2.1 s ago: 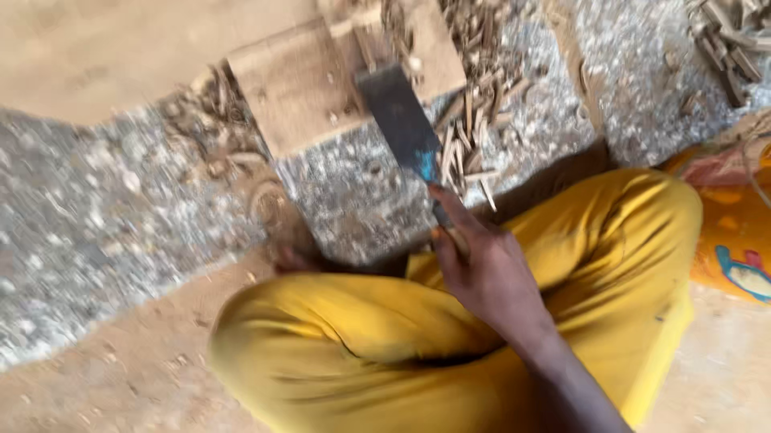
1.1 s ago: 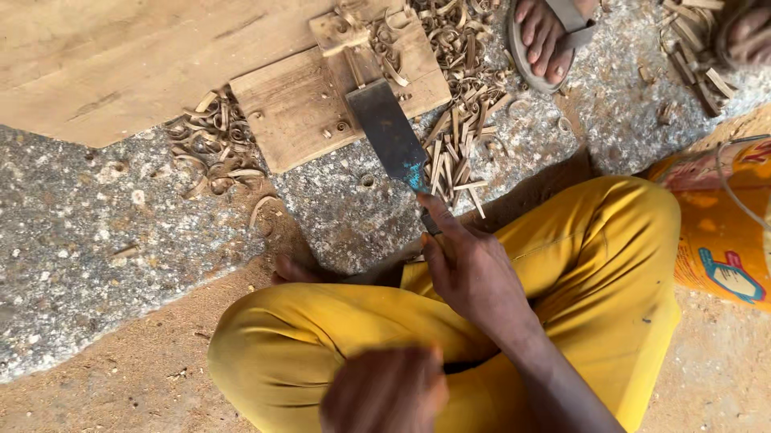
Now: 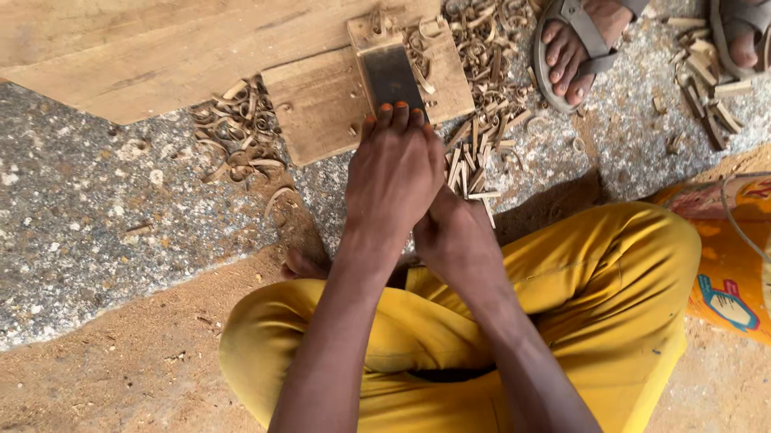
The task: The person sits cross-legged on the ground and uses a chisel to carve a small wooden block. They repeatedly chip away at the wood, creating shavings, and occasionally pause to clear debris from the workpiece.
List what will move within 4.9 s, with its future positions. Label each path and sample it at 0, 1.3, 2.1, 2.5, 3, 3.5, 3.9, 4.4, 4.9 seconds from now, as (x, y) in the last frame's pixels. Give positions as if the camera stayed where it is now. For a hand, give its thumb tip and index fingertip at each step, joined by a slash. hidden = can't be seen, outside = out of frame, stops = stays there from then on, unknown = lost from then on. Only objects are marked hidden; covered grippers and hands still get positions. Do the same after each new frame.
wide chisel with wooden handle: (412, 126) (468, 176) (456, 193) (463, 192) (458, 194) (458, 194) (458, 192) (458, 189) (440, 194)
left hand: (431, 135)/(414, 129) (391, 136)/(351, 55) (375, 135)/(382, 69) (387, 101)/(393, 78) (377, 112)/(387, 81) (390, 106)/(385, 90) (384, 106)/(386, 83) (369, 107)/(383, 80) (374, 125)/(381, 79)
right hand: (426, 219)/(429, 211) (467, 243)/(479, 196) (456, 264)/(470, 212) (464, 263)/(477, 211) (458, 266)/(472, 211) (457, 265)/(470, 210) (462, 263)/(471, 212) (460, 262)/(469, 212) (446, 265)/(453, 215)

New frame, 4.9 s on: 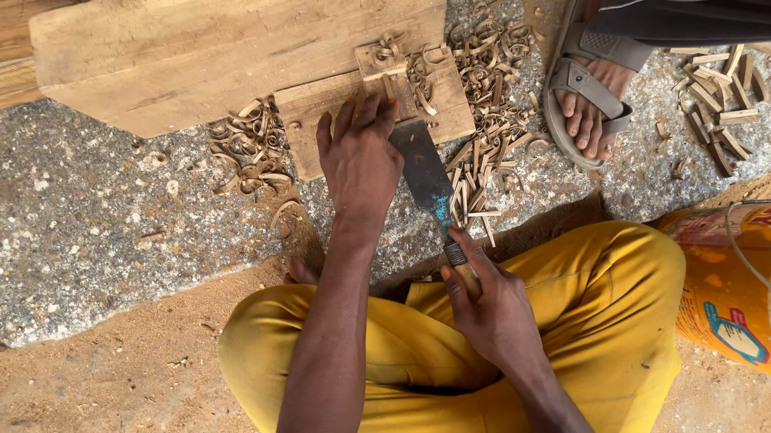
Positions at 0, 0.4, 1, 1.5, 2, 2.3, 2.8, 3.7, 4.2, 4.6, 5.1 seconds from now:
wide chisel with wooden handle: (441, 209) (439, 207) (435, 204) (435, 189) (414, 159) (434, 166) (462, 196) (457, 198) (448, 206) (441, 204) (438, 201)
left hand: (383, 145)/(391, 104) (381, 143)/(390, 104) (380, 144)/(390, 101) (411, 174)/(418, 146) (379, 164)/(382, 101) (386, 152)/(363, 80) (388, 127)/(401, 94) (393, 127)/(399, 99) (383, 145)/(397, 100) (385, 147)/(397, 100) (401, 168)/(412, 134)
right hand: (445, 276)/(453, 229) (443, 274)/(451, 227) (440, 272)/(448, 221) (432, 256)/(441, 206) (417, 218)/(420, 169) (442, 230)/(443, 185) (464, 260)/(473, 221) (460, 263)/(467, 218) (455, 270)/(459, 228) (448, 271)/(453, 229) (444, 265)/(443, 217)

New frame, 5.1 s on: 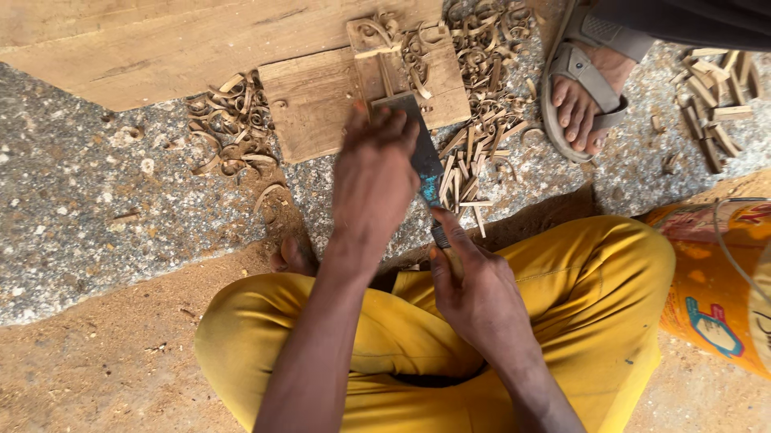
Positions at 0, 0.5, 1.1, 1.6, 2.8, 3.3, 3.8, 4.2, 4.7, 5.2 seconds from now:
wide chisel with wooden handle: (430, 189) (415, 139) (449, 197) (446, 197) (441, 200) (435, 190) (419, 144) (466, 174) (445, 195) (435, 182)
left hand: (392, 153)/(405, 117) (385, 110)/(395, 82) (370, 113)/(393, 74) (389, 107)/(394, 90) (379, 129)/(392, 90) (390, 135)/(399, 100) (389, 127)/(400, 92) (353, 104)/(359, 58) (377, 121)/(389, 78) (376, 123)/(398, 86)
right hand: (434, 257)/(435, 206) (413, 207)/(419, 158) (447, 257)/(456, 220) (444, 257)/(452, 216) (443, 261)/(451, 220) (439, 251)/(443, 205) (419, 207)/(421, 161) (458, 237)/(466, 199) (446, 258)/(452, 217) (438, 247)/(440, 201)

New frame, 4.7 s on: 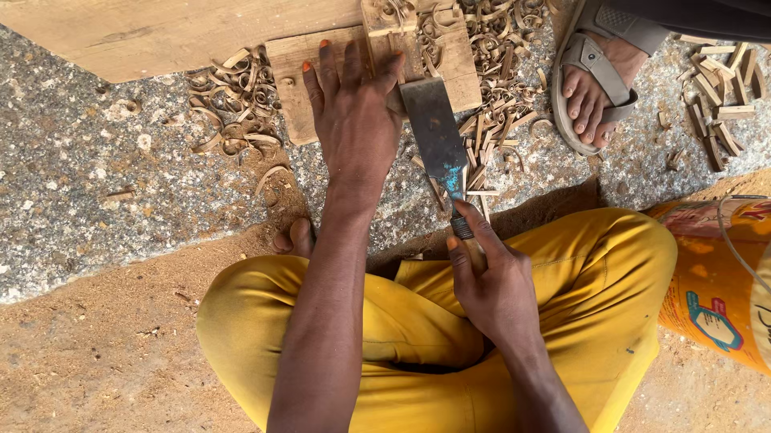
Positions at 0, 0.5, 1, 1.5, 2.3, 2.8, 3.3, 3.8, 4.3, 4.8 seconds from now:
wide chisel with wooden handle: (453, 179) (443, 166) (420, 126) (469, 169) (448, 98) (458, 90) (439, 114) (485, 176) (493, 177) (490, 180)
thin pale wooden strip: (395, 48) (394, 51) (394, 51) (394, 51) (307, 13) (263, 6) (323, 39) (369, 64) (354, 59) (347, 75)
left hand: (384, 103)/(399, 58) (383, 104)/(408, 67) (368, 92)/(401, 60) (379, 84)/(407, 68) (306, 34)/(303, 15) (272, 24)/(273, 18) (249, 30)/(268, 32) (362, 68)/(353, 35) (346, 85)/(350, 61) (348, 78)/(354, 73)
right hand: (451, 243)/(458, 202) (445, 231)/(448, 184) (419, 189)/(422, 143) (463, 228)/(479, 190) (443, 172)/(458, 127) (454, 162)/(470, 121) (435, 186)/(450, 144) (480, 243)/(504, 208) stops

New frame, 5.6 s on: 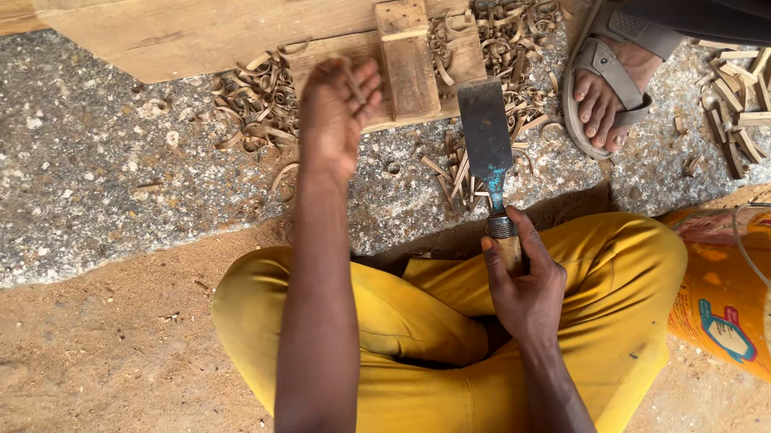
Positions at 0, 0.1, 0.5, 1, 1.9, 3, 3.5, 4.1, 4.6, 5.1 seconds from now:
wide chisel with wooden handle: (495, 180) (494, 181) (497, 182) (499, 181) (548, 186) (487, 199) (442, 172) (456, 169) (442, 164) (436, 169)
thin pale wooden strip: (353, 84) (357, 84) (359, 75) (390, 76) (413, 95) hidden hidden hidden hidden hidden
left hand: (341, 64)/(349, 61) (352, 61)/(356, 58) (354, 59)/(353, 65) (388, 72)/(385, 54) (412, 92)/(417, 59) (512, 213)/(518, 225) (461, 178)/(476, 194) (478, 173)/(490, 191) (469, 181)/(477, 181) (459, 175)/(468, 180)
right hand: (487, 243)/(510, 210) (487, 243)/(510, 211) (489, 241)/(514, 209) (489, 241)/(512, 212) (540, 252)/(567, 219) (502, 272)/(515, 225) (752, 129)/(761, 108) (721, 130)/(722, 114) (717, 153)/(720, 134) (704, 141)/(698, 130)

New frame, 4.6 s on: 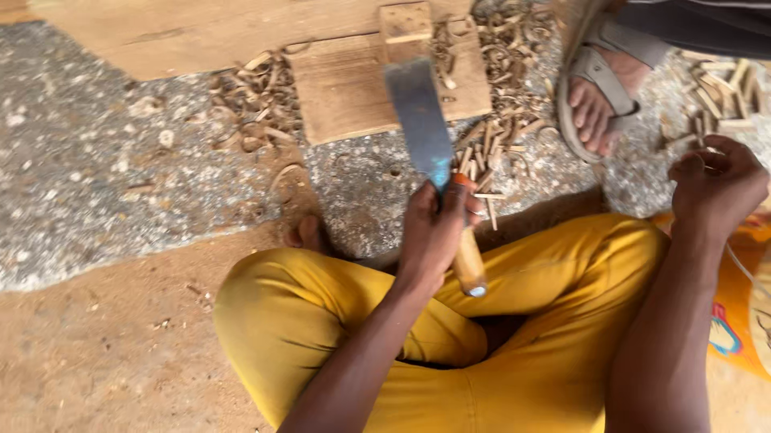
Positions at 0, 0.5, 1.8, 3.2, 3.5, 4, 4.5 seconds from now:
wide chisel with wooden handle: (440, 171) (434, 175) (444, 176) (514, 156) (512, 159) (507, 163) (499, 166)
small brown wooden stick: hidden hidden hidden (406, 57) (406, 59) (400, 88) (406, 88)
left hand: (466, 188)/(474, 188) (457, 182)/(466, 187) (468, 186)/(475, 181) (394, 86)/(401, 65) (388, 95)/(408, 61) (388, 90)/(403, 63) (409, 75)/(395, 48)
right hand: (694, 163)/(696, 145) (680, 152)/(675, 141) (468, 262)/(445, 252) (514, 222)/(498, 225) (511, 222)/(497, 228) (505, 224)/(496, 235) (499, 227)/(492, 240)

